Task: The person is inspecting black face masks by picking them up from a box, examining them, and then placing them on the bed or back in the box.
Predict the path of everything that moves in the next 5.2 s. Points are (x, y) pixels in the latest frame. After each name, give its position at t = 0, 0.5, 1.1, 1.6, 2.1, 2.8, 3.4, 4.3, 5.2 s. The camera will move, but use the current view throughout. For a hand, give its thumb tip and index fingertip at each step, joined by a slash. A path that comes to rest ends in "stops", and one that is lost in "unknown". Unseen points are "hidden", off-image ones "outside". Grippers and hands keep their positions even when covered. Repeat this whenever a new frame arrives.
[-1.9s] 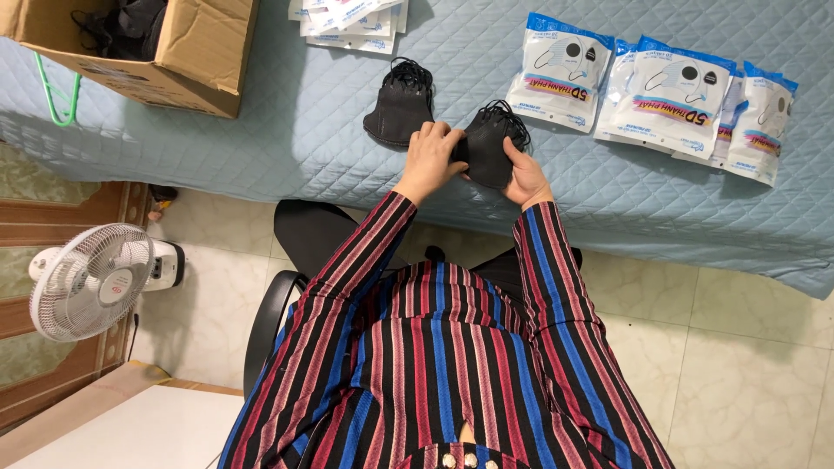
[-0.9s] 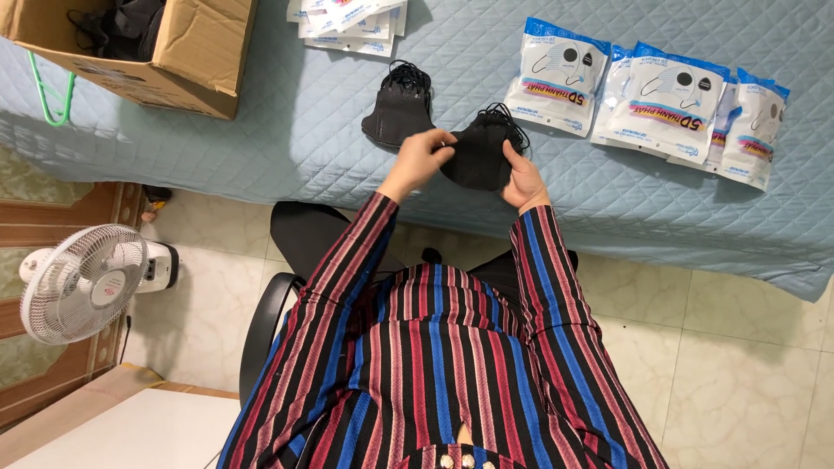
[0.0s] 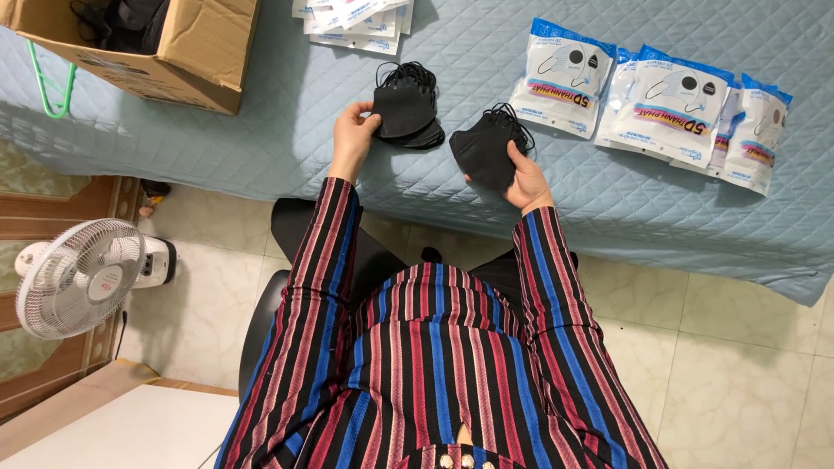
black face mask: hidden hidden hidden hidden hidden hidden hidden (467, 142) (403, 113)
left hand: (379, 117)/(378, 106) (389, 115)/(388, 95) (384, 121)/(381, 104) (400, 151)/(379, 87) (426, 158)/(441, 109) (465, 162)/(461, 132) (461, 172)/(461, 138) (436, 138)/(444, 128) (374, 122)/(376, 110)

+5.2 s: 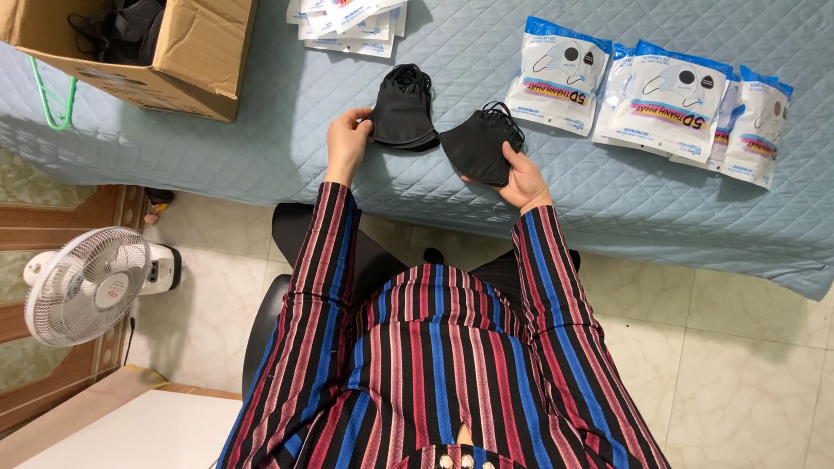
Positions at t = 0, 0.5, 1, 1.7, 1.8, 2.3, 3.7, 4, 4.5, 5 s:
black face mask: hidden hidden hidden hidden hidden (481, 149) (400, 115) (398, 117) (404, 122) (404, 122)
left hand: (372, 124)/(373, 112) (368, 127)/(371, 113) (369, 122)/(365, 110) (442, 138)/(435, 121) (453, 147)/(443, 125) (453, 151)/(447, 138) (368, 124)/(370, 111) (367, 124)/(371, 108) (383, 128)/(362, 98) (396, 154)/(371, 94)

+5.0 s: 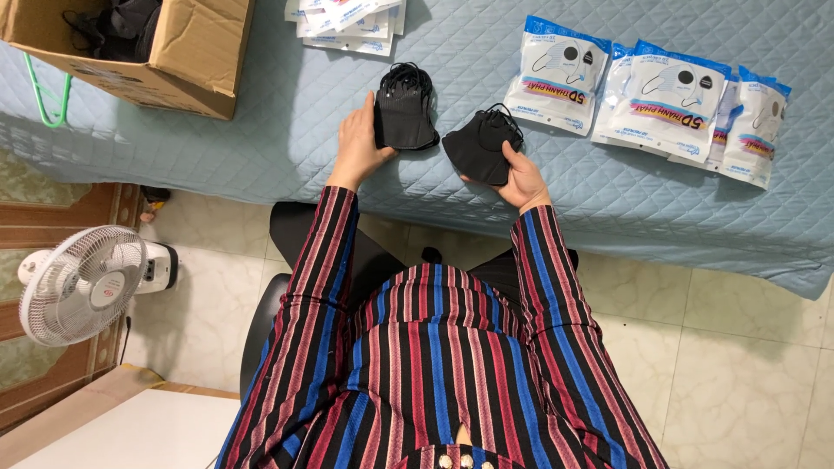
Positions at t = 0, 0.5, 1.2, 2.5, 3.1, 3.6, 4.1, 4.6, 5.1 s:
black face mask: hidden hidden hidden (480, 146) (422, 93) (403, 118) stops
left hand: (395, 153)/(370, 92) (407, 152)/(383, 86) (459, 164)/(457, 128) (452, 146)/(450, 138) (388, 91)/(396, 74) (371, 117)/(373, 99) (396, 119)/(387, 101) (414, 116)/(408, 115) (408, 86)/(399, 67)

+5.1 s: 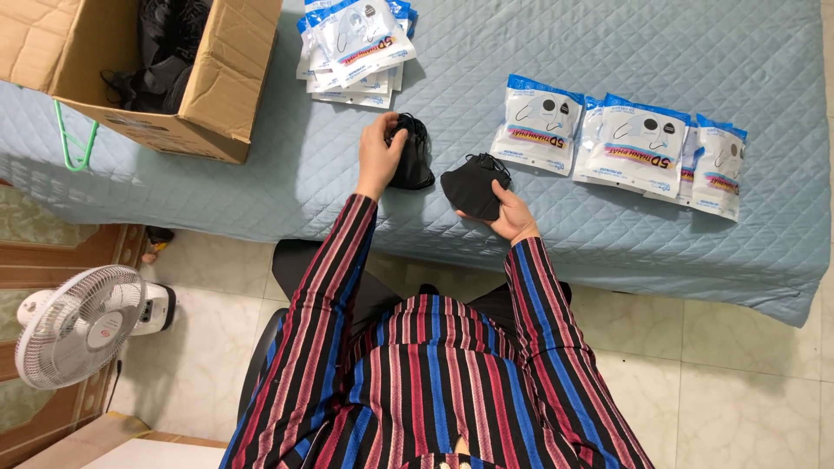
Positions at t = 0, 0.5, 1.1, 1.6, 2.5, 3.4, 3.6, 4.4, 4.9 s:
left hand: (404, 133)/(396, 116) (346, 157)/(343, 148) (348, 156)/(330, 140) (348, 157)/(331, 140) (347, 155)/(331, 138) (348, 156)/(332, 139) (348, 156)/(332, 139) (351, 151)/(333, 131) (442, 182)/(435, 163)
right hand: (493, 176)/(470, 174) (493, 179)/(472, 173) (493, 174)/(469, 169) (484, 180)/(468, 169) (486, 178)/(468, 169) (486, 178)/(468, 171) (486, 178)/(468, 171) (477, 179)/(467, 173) (471, 181)/(466, 172)

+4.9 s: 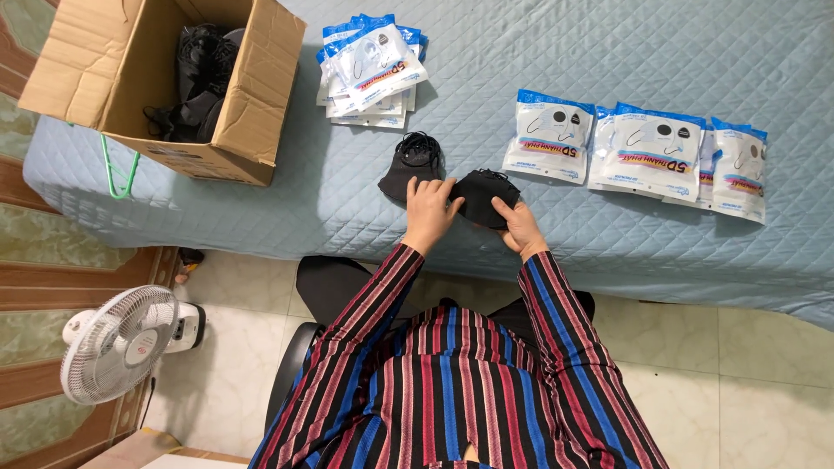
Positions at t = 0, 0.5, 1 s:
black face mask: hidden (477, 199) (427, 144)
left hand: (462, 199)/(454, 181) (454, 198)/(450, 195) (397, 150)/(397, 140)

